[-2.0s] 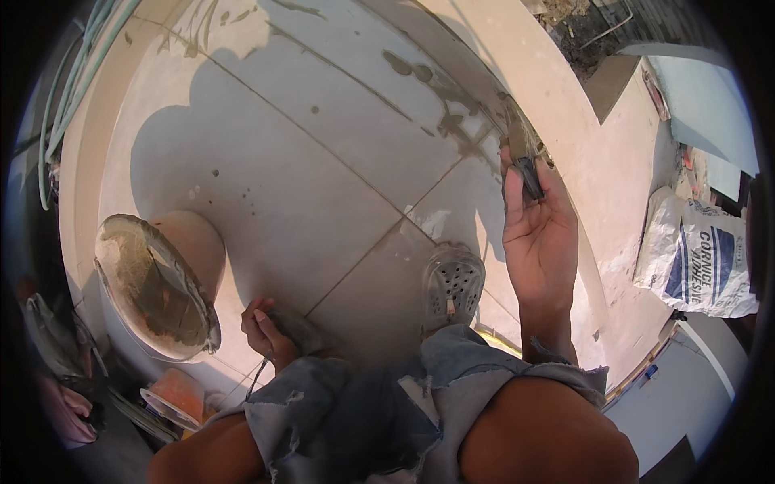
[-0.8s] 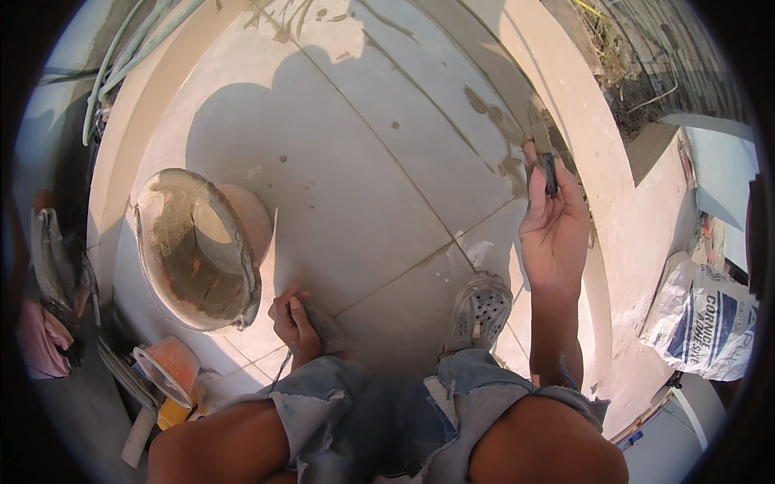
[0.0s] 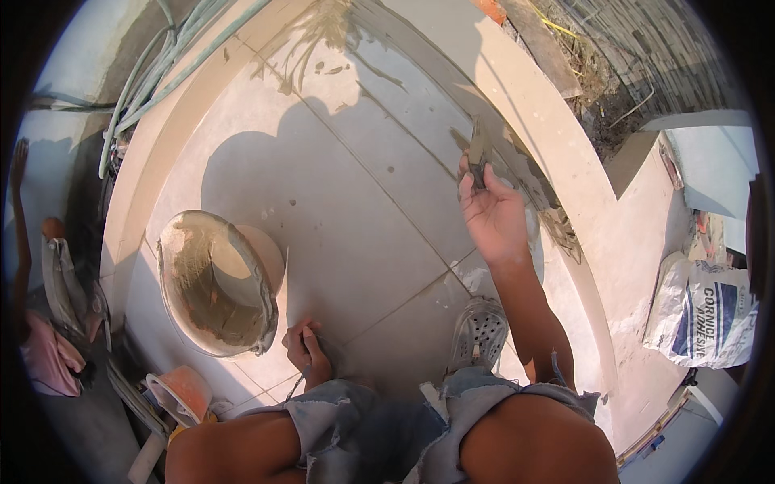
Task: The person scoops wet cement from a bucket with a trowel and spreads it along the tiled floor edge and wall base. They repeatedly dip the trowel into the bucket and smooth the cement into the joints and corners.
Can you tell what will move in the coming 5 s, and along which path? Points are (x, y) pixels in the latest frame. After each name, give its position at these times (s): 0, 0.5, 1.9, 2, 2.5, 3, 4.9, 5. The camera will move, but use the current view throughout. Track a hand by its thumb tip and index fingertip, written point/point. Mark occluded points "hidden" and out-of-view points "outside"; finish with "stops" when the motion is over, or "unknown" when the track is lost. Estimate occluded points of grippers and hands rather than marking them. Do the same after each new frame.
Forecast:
small flat cement-covered trowel: (477, 152) (526, 186) (327, 309) (297, 321) (263, 270) (388, 257) (529, 266) (532, 261)
left hand: (305, 330)/(307, 320) (297, 331)/(303, 324) (300, 335)/(308, 322) (299, 342)/(306, 326) (249, 347)/(270, 310) (246, 352)/(268, 314) (283, 346)/(302, 330) (282, 344)/(302, 329)
right hand: (492, 165)/(476, 149) (526, 214)/(520, 192) (352, 311)/(327, 307) (326, 325)/(302, 326) (295, 278)/(270, 278) (406, 272)/(383, 263) (527, 269)/(525, 258) (538, 264)/(533, 257)

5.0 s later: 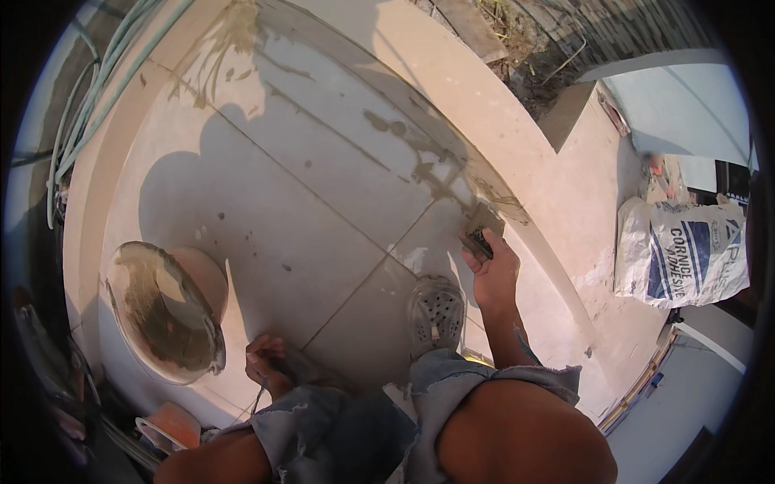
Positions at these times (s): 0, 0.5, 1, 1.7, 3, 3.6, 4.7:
small flat cement-covered trowel: (482, 230) (473, 186) (487, 207) (476, 199) (395, 129) (449, 160) (237, 280)
left hand: (247, 356)/(264, 337) (248, 354)/(265, 335) (247, 354)/(265, 335) (248, 352)/(267, 334) (252, 354)/(271, 333) (252, 353)/(271, 332) (221, 364)/(244, 342)
right hand: (488, 232)/(483, 226) (479, 189)/(475, 180) (502, 205)/(494, 196) (487, 190)/(478, 181) (391, 136)/(390, 128) (459, 154)/(446, 145) (265, 286)/(238, 282)

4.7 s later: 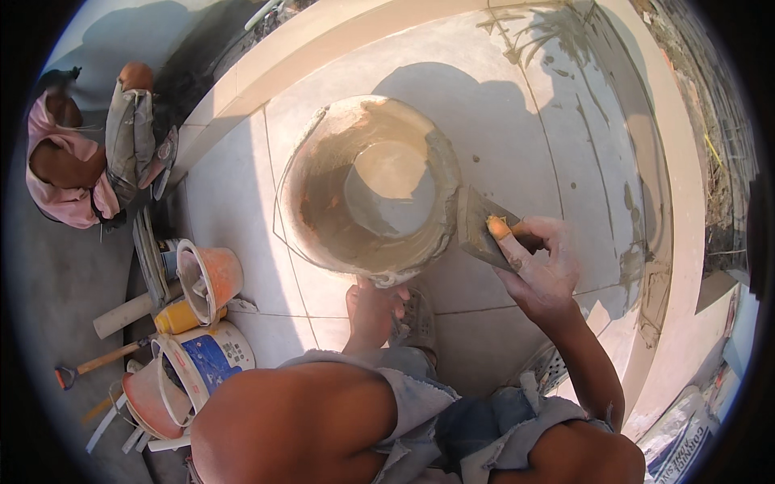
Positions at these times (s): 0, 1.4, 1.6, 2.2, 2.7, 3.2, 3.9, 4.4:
small flat cement-covered trowel: (487, 229) (654, 283) (639, 232) (638, 268) (629, 277) (525, 237) (606, 271) (555, 302)
left hand: (355, 272)/(389, 270) (427, 303)/(430, 304) (426, 299)/(434, 306) (417, 300)/(426, 303) (417, 299)/(424, 300) (404, 304)/(422, 287) (384, 301)/(405, 286) (363, 309)/(404, 288)
right hand: (499, 252)/(497, 233) (654, 304)/(660, 279) (652, 248)/(648, 226) (642, 294)/(644, 273) (634, 290)/(634, 267) (530, 255)/(525, 228) (606, 290)/(610, 265) (558, 324)/(558, 296)

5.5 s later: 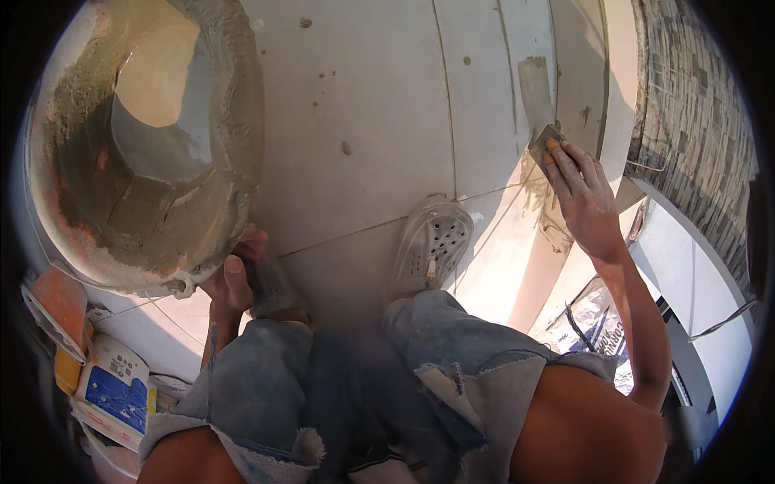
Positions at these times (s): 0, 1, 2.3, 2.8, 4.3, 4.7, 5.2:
small flat cement-covered trowel: (547, 150) (537, 192) (536, 202) (526, 216) (459, 124) (538, 64) (544, 137)
left hand: (224, 260)/(246, 226) (213, 256)/(240, 219) (203, 245)/(234, 210) (187, 239)/(233, 206) (174, 272)/(207, 220) (223, 287)/(240, 240) (233, 258)/(250, 238)
right hand: (562, 185)/(553, 156) (542, 220)/(540, 222) (535, 225)/(537, 228) (533, 232)/(529, 212) (486, 150)/(473, 128) (556, 87)/(553, 57) (560, 168)/(554, 142)

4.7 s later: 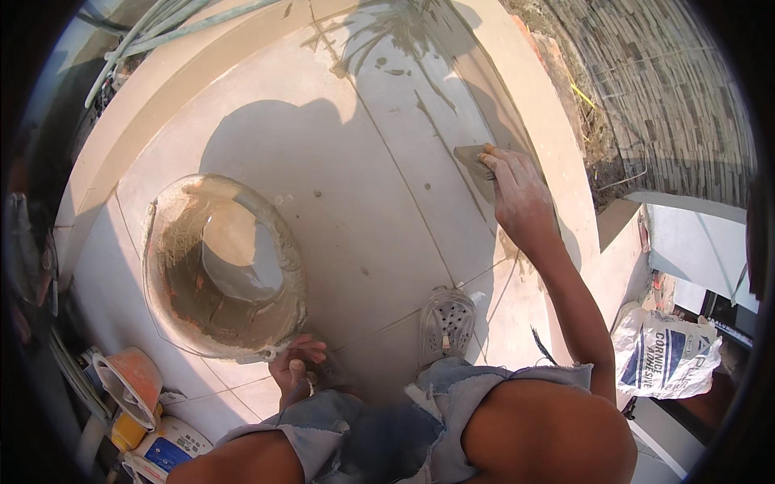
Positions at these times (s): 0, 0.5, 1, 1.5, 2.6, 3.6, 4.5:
small flat cement-covered trowel: (480, 168) (518, 214) (530, 271) (434, 31) (490, 167) (545, 294) (523, 234)
left hand: (294, 364)/(305, 338) (300, 350)/(312, 338) (298, 348)/(311, 336) (306, 346)/(312, 335) (304, 356)/(312, 341) (295, 351)/(306, 335) (290, 344)/(300, 331)
right hand: (500, 178)/(487, 157) (538, 234)/(527, 215) (545, 289)/(535, 269) (453, 33)/(437, 25) (512, 172)/(499, 158) (547, 287)/(556, 283) (542, 234)/(526, 227)

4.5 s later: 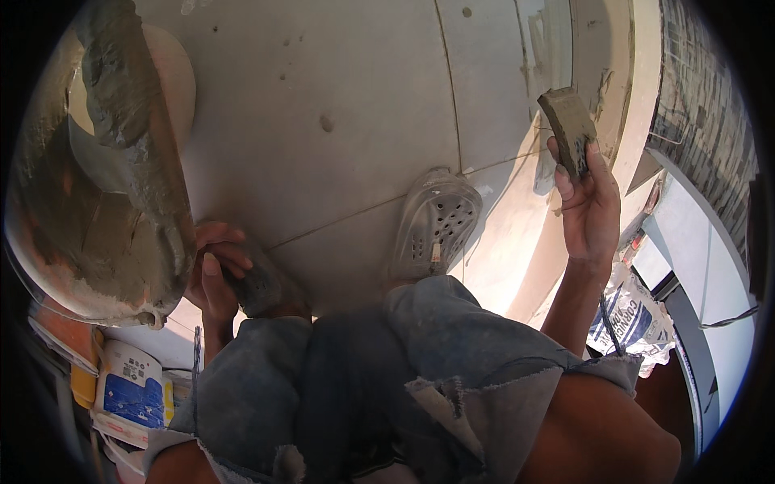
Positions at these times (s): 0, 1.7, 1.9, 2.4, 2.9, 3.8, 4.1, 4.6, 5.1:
small flat cement-covered trowel: (569, 132) (540, 181) (503, 100) (224, 148) (520, 145) (38, 277) hidden hidden hidden
cement-coated bucket with wire handle: (105, 163) (105, 163) (105, 163) (101, 131) (102, 128) (84, 138) (72, 181) stops
left hand: (200, 258)/(218, 225) (224, 251)/(236, 226) (194, 241)/(204, 217) (65, 282)/(64, 213) (55, 245)/(64, 184) (60, 265)/(73, 193) unknown
right hand: (599, 145)/(573, 124) (554, 212)/(537, 172) (508, 171)/(506, 104) (312, 184)/(231, 187) (554, 190)/(549, 141) unknown

